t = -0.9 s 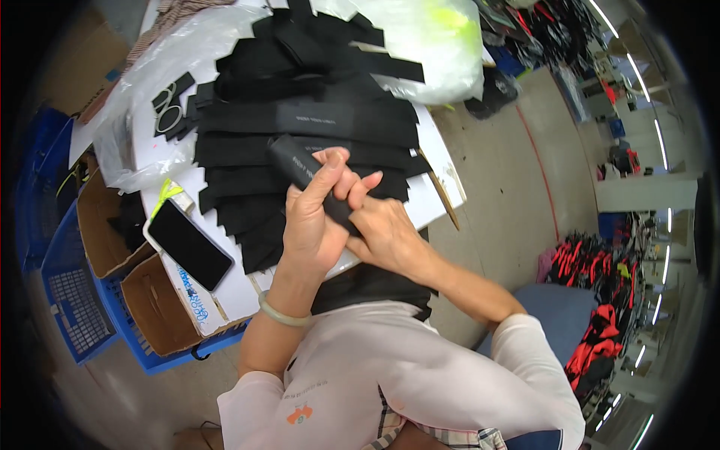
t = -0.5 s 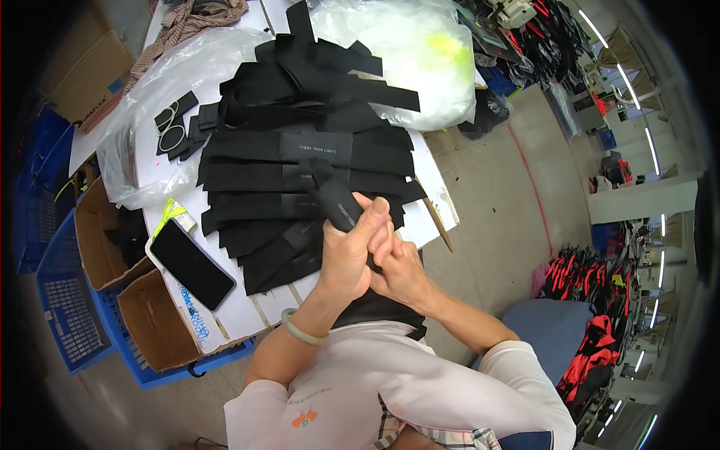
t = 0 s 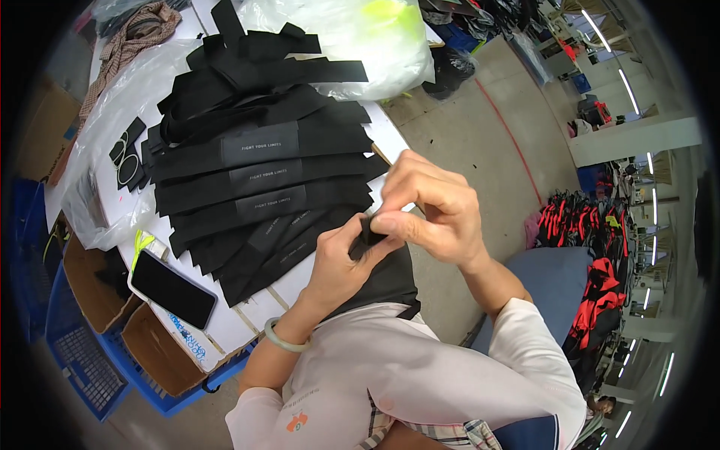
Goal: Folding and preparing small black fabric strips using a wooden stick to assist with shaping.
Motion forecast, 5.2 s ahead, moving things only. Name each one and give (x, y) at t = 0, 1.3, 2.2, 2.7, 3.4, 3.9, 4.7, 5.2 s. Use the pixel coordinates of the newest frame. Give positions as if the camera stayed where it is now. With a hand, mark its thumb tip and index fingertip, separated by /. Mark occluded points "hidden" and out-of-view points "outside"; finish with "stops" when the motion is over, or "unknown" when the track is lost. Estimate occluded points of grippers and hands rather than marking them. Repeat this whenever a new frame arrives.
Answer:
long black fabric strip with printed band: (369, 231) (372, 208) (358, 194) (348, 189) (253, 146) stops
small black fabric sleeve: hidden hidden hidden hidden hidden (158, 139) (146, 127) (326, 186)
left hand: (399, 242)/(384, 231) (390, 235)/(398, 237) (377, 238)/(381, 244) (367, 233)/(375, 239) (335, 227)/(334, 221) (342, 228)/(339, 225) (346, 229)/(330, 207) (325, 241)/(341, 233)
right hand: (380, 231)/(385, 216) (377, 181)/(374, 182) (369, 151)/(365, 158) (342, 120)/(337, 133) (243, 167)/(231, 151) (163, 134)/(162, 122) (145, 124)/(145, 117) (336, 163)/(357, 160)

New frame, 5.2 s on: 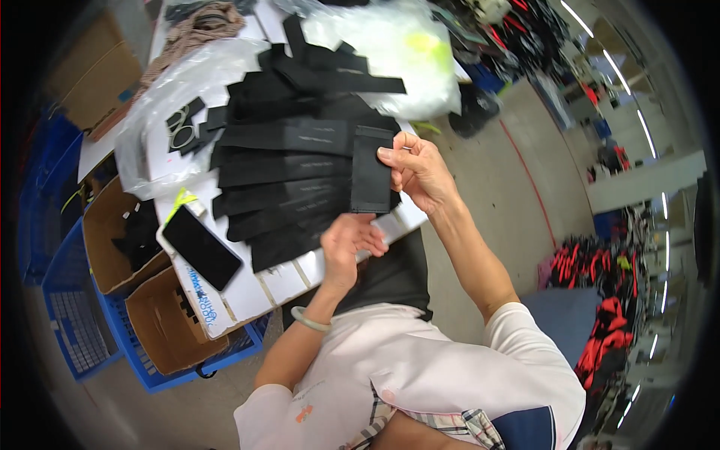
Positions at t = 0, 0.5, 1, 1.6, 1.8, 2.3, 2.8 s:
small black fabric sleeve: (371, 170) (395, 226) (397, 231) (395, 222) (397, 219) (406, 206) (402, 219)
left hand: (361, 222)/(374, 220) (388, 226)/(391, 231) (397, 218)/(395, 229) (392, 208)/(393, 217) (393, 205)/(393, 210) (409, 207)/(407, 191) (394, 206)/(400, 199)
right hand: (382, 153)/(398, 154) (431, 206)/(420, 211) (420, 216)/(411, 206) (418, 215)/(413, 206) (418, 215)/(411, 204) (424, 204)/(426, 195) (410, 202)/(412, 217)

